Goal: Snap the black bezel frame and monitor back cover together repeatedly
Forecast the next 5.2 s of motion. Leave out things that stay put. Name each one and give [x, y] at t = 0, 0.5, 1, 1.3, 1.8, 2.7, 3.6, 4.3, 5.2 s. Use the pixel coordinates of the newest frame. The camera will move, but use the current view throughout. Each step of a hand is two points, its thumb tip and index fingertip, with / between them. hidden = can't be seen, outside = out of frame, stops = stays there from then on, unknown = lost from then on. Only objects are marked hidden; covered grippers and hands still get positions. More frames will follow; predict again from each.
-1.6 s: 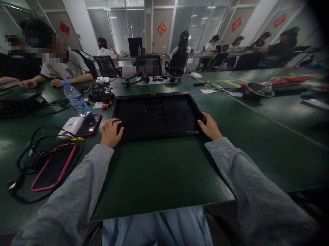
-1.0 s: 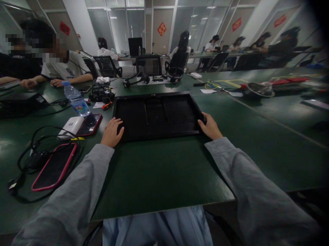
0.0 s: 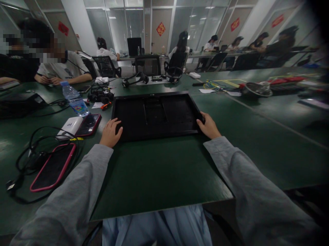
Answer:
black monitor back cover: [156, 115] [156, 115] [156, 115] [156, 115] [156, 115] [154, 117] [160, 115] hidden [244, 106]
right hand: [196, 119]/[199, 112] [196, 119]/[199, 112] [198, 120]/[199, 112] [199, 120]/[199, 112] [199, 120]/[199, 112] [191, 120]/[192, 115] [198, 118]/[200, 113] unknown

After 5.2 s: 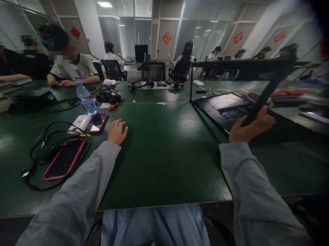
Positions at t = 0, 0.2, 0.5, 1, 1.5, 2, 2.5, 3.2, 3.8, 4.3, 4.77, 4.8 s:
black monitor bezel frame: hidden [213, 91] [202, 91] [186, 96] [169, 102] [168, 105] [166, 105] [164, 104] [166, 107] stops
left hand: [126, 128]/[125, 123] [125, 127]/[122, 119] [124, 124]/[112, 113] [122, 122]/[106, 113] [119, 119]/[109, 114] [116, 117]/[114, 124] [114, 117]/[110, 124] [112, 116]/[110, 126] [114, 118]/[113, 126] [117, 119]/[117, 126] stops

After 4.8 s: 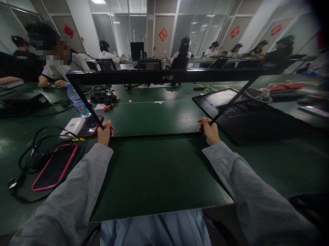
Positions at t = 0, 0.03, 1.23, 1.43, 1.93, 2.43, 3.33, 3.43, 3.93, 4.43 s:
black monitor bezel frame: [161, 106] [161, 106] [161, 105] [160, 104] [156, 107] [155, 106] [154, 111] [154, 111] [154, 112] [154, 115]
right hand: [203, 114]/[200, 122] [203, 114]/[199, 122] [199, 117]/[200, 121] [196, 118]/[200, 121] stops

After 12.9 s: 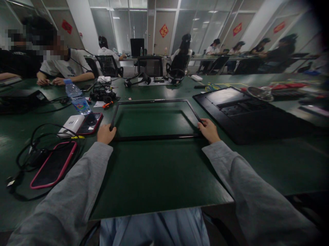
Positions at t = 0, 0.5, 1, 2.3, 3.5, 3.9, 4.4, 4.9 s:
black monitor bezel frame: [155, 119] [155, 119] [155, 119] [155, 119] [157, 107] [158, 98] [162, 99] [162, 100]
left hand: [115, 127]/[113, 127] [115, 127]/[113, 128] [115, 127]/[113, 127] [115, 127]/[113, 127] [110, 120]/[109, 119] [106, 118]/[105, 119] [109, 118]/[105, 119] [110, 120]/[106, 119]
right hand: [197, 123]/[199, 120] [197, 123]/[199, 120] [198, 123]/[199, 120] [197, 122]/[198, 120] [205, 117]/[208, 112] [205, 116]/[208, 112] [208, 115]/[211, 112] [205, 116]/[209, 114]

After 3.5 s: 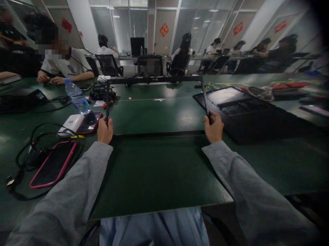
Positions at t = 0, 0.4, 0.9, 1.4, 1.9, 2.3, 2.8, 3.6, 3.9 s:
black monitor bezel frame: [157, 107] [158, 97] [162, 99] [162, 99] [161, 98] [160, 98] [159, 98] [155, 119] [158, 117]
left hand: [110, 119]/[109, 118] [106, 118]/[104, 118] [109, 118]/[105, 119] [110, 119]/[106, 118] [113, 121]/[108, 117] [112, 121]/[109, 116] [110, 119]/[107, 113] [116, 125]/[115, 122] [127, 127]/[125, 123]
right hand: [205, 117]/[208, 112] [205, 115]/[208, 112] [208, 115]/[212, 112] [206, 115]/[209, 113] [200, 119]/[203, 117] [200, 120]/[203, 117] [200, 118]/[202, 115] [200, 119]/[198, 118] [204, 118]/[202, 117]

